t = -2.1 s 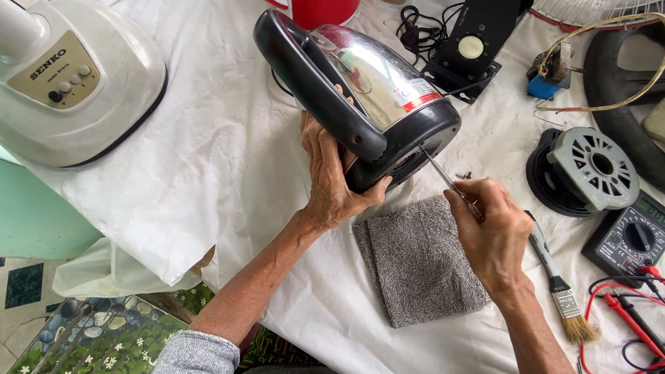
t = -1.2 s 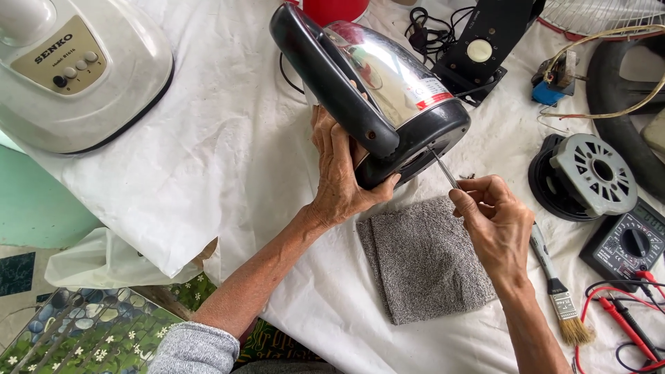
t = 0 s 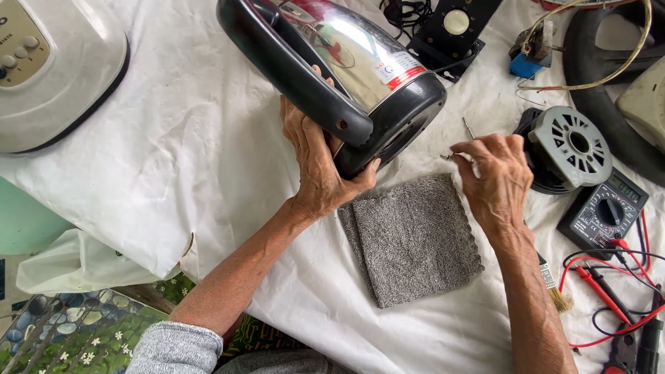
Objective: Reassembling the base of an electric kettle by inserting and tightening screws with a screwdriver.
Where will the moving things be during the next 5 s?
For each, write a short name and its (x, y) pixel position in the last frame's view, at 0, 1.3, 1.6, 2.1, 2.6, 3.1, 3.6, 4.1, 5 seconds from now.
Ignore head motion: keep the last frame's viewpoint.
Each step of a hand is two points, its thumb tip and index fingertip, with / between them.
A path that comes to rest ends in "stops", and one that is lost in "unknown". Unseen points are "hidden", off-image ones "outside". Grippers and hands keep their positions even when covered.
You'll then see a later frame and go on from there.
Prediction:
clear-handled screwdriver: (471, 135) (484, 163) stops
left hand: (380, 151)/(329, 94) (382, 155)/(328, 94) (381, 154)/(328, 92) (390, 157)/(336, 99) (388, 157)/(336, 101) (382, 159)/(331, 108) (385, 158)/(332, 100) stops
right hand: (454, 154)/(460, 147) (389, 159)/(392, 159) (387, 160)/(390, 160) (382, 155)/(391, 162) (383, 160)/(389, 160) (383, 160)/(395, 159) (383, 159)/(391, 160) (384, 160)/(390, 160) (379, 157)/(387, 160)

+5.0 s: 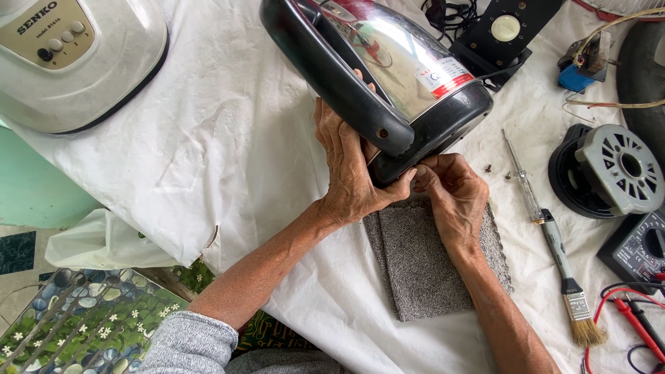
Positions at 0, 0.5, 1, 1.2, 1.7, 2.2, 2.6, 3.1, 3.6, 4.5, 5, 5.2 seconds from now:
left hand: (428, 165)/(373, 101) (421, 162)/(368, 97) (418, 164)/(368, 100) (417, 163)/(369, 98) (420, 164)/(365, 93) stops
right hand: (413, 165)/(420, 168) (421, 168)/(421, 169) (421, 168)/(427, 171) (419, 166)/(426, 174) (423, 172)/(424, 166) (418, 172)/(425, 168) (418, 172)/(429, 169) (420, 168)/(425, 168) (423, 174)/(429, 166) (421, 165)/(425, 167) stops

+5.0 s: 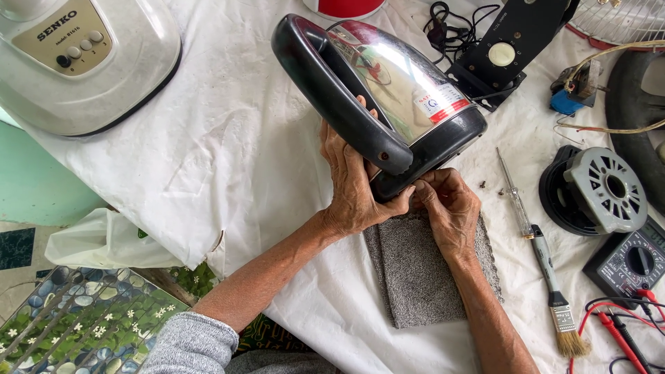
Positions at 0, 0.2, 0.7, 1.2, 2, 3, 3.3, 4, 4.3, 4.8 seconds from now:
clear-handled screwdriver: (515, 195) (515, 195) (515, 195) (515, 195) (515, 195) (515, 195) (515, 195) (509, 191) (514, 195) (461, 221)
left hand: (417, 182)/(368, 117) (417, 180)/(368, 116) (418, 180)/(367, 118) (419, 180)/(370, 119) (418, 182)/(369, 120) (418, 183)/(368, 122) (420, 190)/(369, 125) (410, 212)/(369, 127) (409, 209)/(368, 122) (405, 217)/(366, 125)
right hand: (419, 183)/(421, 183) (418, 184)/(421, 185) (417, 182)/(422, 185) (418, 182)/(423, 183) (417, 182)/(422, 182) (421, 180)/(422, 189) (445, 179)/(442, 180) (482, 180)/(485, 180) (514, 206)/(524, 196) (461, 234)/(460, 217)

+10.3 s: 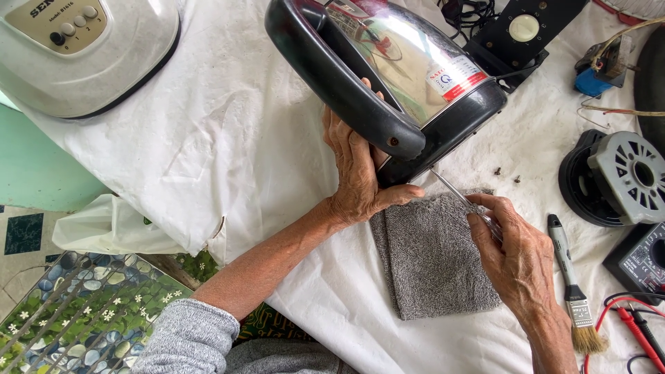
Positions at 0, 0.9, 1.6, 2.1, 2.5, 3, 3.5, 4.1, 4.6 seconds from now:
clear-handled screwdriver: (472, 208) (493, 200) (513, 213) stops
left hand: (424, 197)/(377, 103) (422, 199)/(377, 104) (419, 200)/(377, 111) (419, 201)/(375, 104) (423, 200)/(379, 105) (430, 206)/(379, 105) (433, 205)/(379, 104) (439, 178)/(386, 107) (436, 178)/(383, 107)
right hand: (472, 220)/(470, 202) (493, 209)/(497, 195) (429, 169)/(435, 169) (433, 171)/(439, 167) (431, 167)/(436, 168) (430, 164)/(441, 161) (432, 163)/(449, 157) (432, 164)/(439, 166) (429, 165)/(439, 167)

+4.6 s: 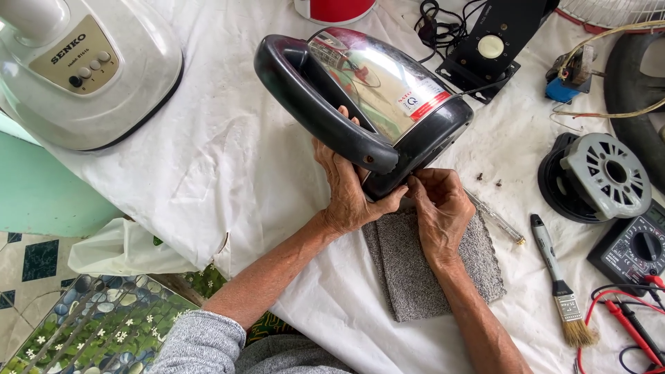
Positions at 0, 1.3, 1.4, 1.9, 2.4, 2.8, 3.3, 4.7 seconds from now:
clear-handled screwdriver: (490, 213) (490, 213) (490, 213) (491, 202) (456, 213) stops
left hand: (412, 188)/(358, 130) (411, 188)/(359, 131) (409, 189)/(357, 131) (399, 211)/(346, 129) stops
right hand: (409, 176)/(418, 178) (413, 174)/(416, 178) (434, 172)/(433, 176) (498, 222)/(505, 210) (460, 228)/(464, 214) stops

